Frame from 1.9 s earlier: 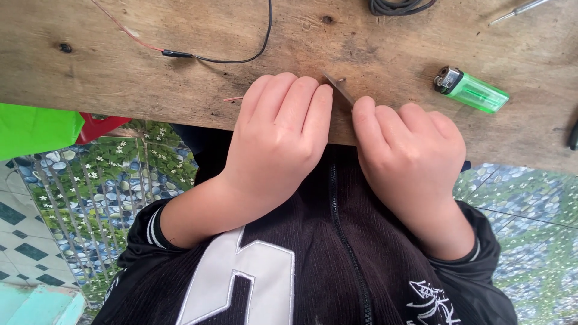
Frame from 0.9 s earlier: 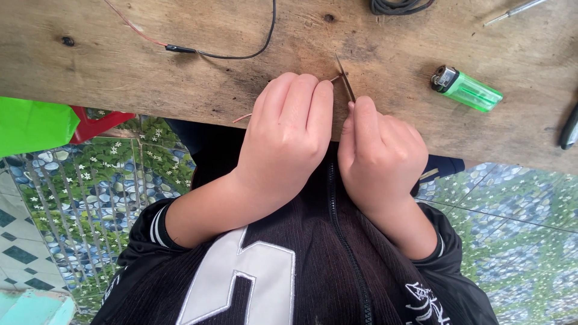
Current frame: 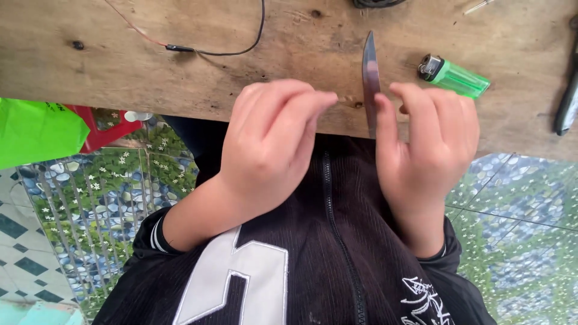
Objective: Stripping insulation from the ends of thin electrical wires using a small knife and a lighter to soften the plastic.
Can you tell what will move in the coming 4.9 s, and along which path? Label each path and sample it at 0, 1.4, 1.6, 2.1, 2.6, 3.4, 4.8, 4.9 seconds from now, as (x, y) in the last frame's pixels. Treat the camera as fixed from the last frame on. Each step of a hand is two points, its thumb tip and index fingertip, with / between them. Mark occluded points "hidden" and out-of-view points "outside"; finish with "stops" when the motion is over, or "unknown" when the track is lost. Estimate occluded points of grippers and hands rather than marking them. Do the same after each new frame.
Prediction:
short thin pink wire: (341, 99) (369, 149) (371, 148) (374, 152) (363, 152) (378, 169) (382, 177) (382, 178)
left hand: (312, 103)/(327, 98) (352, 170)/(360, 144) (357, 172)/(361, 146) (365, 176)/(365, 151) (357, 160)/(358, 150) (362, 160)/(363, 160) (357, 177)/(372, 172) (359, 176)/(374, 177)
right hand: (385, 93)/(393, 91) (384, 142)/(382, 145) (388, 144)/(392, 139) (380, 155)/(385, 150) (382, 161)/(378, 147) (381, 163)/(383, 166) (392, 166)/(390, 170) (394, 169)/(391, 172)

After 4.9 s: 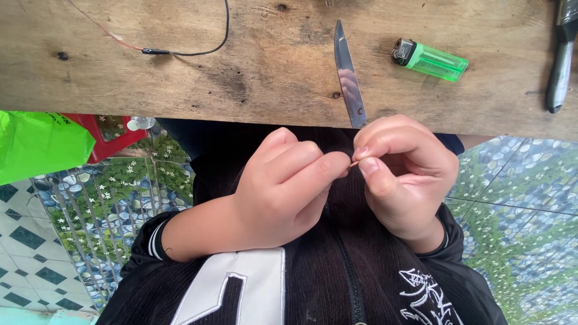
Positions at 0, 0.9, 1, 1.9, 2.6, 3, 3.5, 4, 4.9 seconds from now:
short thin pink wire: (353, 164) (346, 165) (326, 138) (343, 161) (359, 171) (357, 173) (363, 155) (371, 149) (357, 156)
left hand: (330, 164)/(346, 164) (327, 172)/(341, 176) (314, 146)/(328, 163) (332, 164)/(348, 184) (350, 179)/(372, 162) (345, 170)/(353, 173) (352, 158)/(357, 162) (328, 147)/(331, 152) (349, 162)/(353, 157)
right hand: (364, 155)/(364, 158) (448, 99)/(444, 99) (409, 128)/(409, 127) (351, 157)/(348, 151) (365, 167)/(361, 161) (359, 167)/(358, 165) (364, 159)/(365, 157) (398, 145)/(392, 151) (363, 150)/(372, 149)

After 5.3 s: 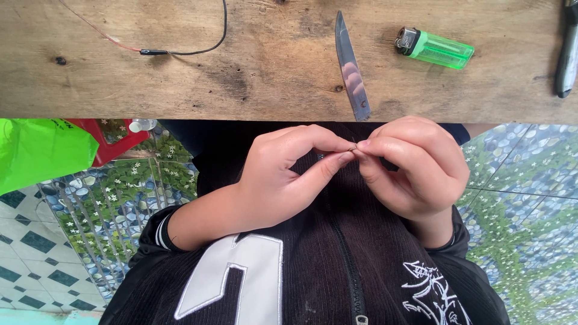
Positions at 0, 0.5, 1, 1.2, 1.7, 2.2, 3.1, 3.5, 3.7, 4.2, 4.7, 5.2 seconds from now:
small steel knife blade: (350, 67) (350, 67) (348, 66) (348, 72) (351, 80) (350, 81) (374, 76) (372, 85) (383, 90) (391, 83) (395, 84) (379, 92)
short thin pink wire: (353, 149) (348, 137) (317, 78) (315, 78) (315, 80) (313, 82) (316, 81) (316, 82) (317, 81) (318, 80) (317, 81) (317, 87)
left hand: (349, 157)/(350, 153) (345, 148)/(345, 142) (299, 87)/(310, 75) (300, 85)/(304, 78) (298, 88)/(306, 82) (295, 92)/(305, 84) (291, 83)/(306, 84) (293, 82)/(307, 83) (288, 84)/(307, 83) (289, 83)/(308, 82) (286, 86)/(307, 81) (298, 83)/(308, 87)
right hand: (361, 150)/(367, 144) (410, 94)/(410, 95) (352, 95)/(365, 77) (357, 101)/(359, 83) (351, 96)/(361, 81) (357, 95)/(366, 83) (380, 104)/(390, 87) (385, 101)/(383, 90) (395, 108)/(400, 89) (385, 124)/(393, 93) (423, 108)/(420, 101) (408, 110)/(415, 105)

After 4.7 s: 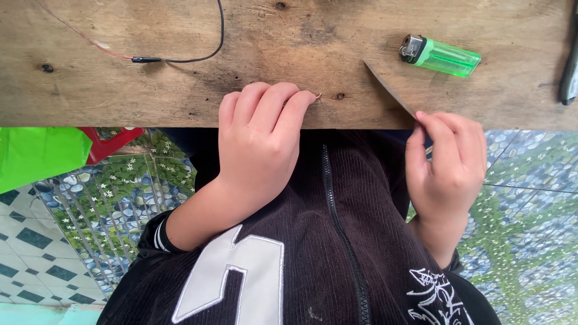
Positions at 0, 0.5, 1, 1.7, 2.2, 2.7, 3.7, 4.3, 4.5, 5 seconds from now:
small steel knife blade: (397, 98) (381, 107) (351, 106) (332, 113) (329, 116) (319, 110) (323, 112) (374, 106) (375, 96) (361, 89)
short thin pink wire: (318, 97) (318, 104) (319, 111) (315, 107) (315, 105) (294, 101) (290, 104) (313, 108) (312, 116) (336, 201)
left hand: (286, 102)/(308, 97) (299, 101)/(309, 103) (304, 102)/(311, 110) (304, 100)/(305, 110) (304, 95)/(303, 104) (305, 100)/(292, 80) (305, 106)/(283, 81) (298, 94)/(300, 107) (299, 112)/(299, 117) (331, 195)/(330, 205)
right hand: (425, 122)/(422, 116) (410, 126)/(417, 121) (364, 121)/(367, 115) (341, 122)/(342, 120) (338, 122)/(341, 116) (341, 124)/(336, 114) (348, 130)/(344, 122) (378, 116)/(383, 110) (377, 104)/(397, 97) (351, 203)/(339, 202)

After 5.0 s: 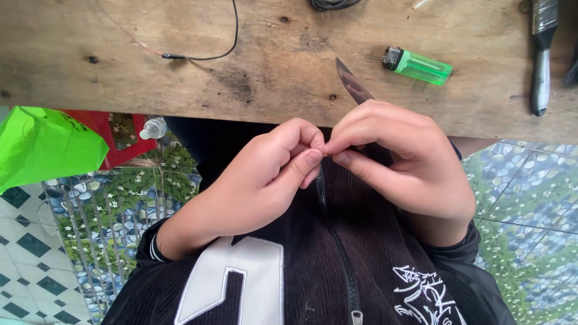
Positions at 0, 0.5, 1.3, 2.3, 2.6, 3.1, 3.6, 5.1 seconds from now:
short thin pink wire: (324, 154) (304, 198) (242, 158) (325, 162) (340, 149) (233, 146) (249, 146) outside
left hand: (321, 151)/(319, 162) (293, 190)/(293, 203) (232, 158)/(234, 166) (314, 160)/(316, 171) (322, 142)/(334, 153) (284, 156)/(294, 163) (282, 154)/(298, 165) outside
right hand: (337, 154)/(327, 153) (317, 203)/(316, 198) (253, 153)/(259, 157) (333, 158)/(339, 164) (348, 142)/(353, 148) (328, 134)/(329, 151) (328, 139)/(327, 154) outside

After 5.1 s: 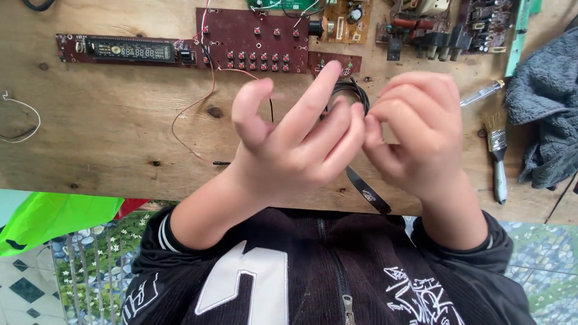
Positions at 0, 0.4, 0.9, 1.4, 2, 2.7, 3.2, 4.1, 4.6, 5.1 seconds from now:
short thin pink wire: (325, 109) (299, 101) (365, 98) (364, 107) hidden hidden hidden hidden hidden hidden
small narrow brown circuit board: (335, 64) (335, 64) (335, 64) (335, 64) (341, 65) (355, 78) (351, 90) (351, 91) (348, 89) (352, 95)
left hand: (351, 105)/(350, 123) (358, 107)/(361, 94) (353, 107)/(358, 97) (363, 100)/(373, 99) (345, 64)/(334, 59) (358, 94)/(363, 82) (365, 105)/(361, 99) (366, 106)/(361, 94) (361, 106)/(357, 96) (360, 104)/(364, 103)
right hand: (368, 111)/(376, 123) (375, 97)/(376, 120) (369, 109)/(369, 94) (364, 107)/(365, 99) (396, 81)/(389, 75) (379, 93)/(382, 92) (379, 101)/(386, 110) (380, 98)/(384, 101) (370, 101)/(376, 96) (383, 108)/(380, 105)

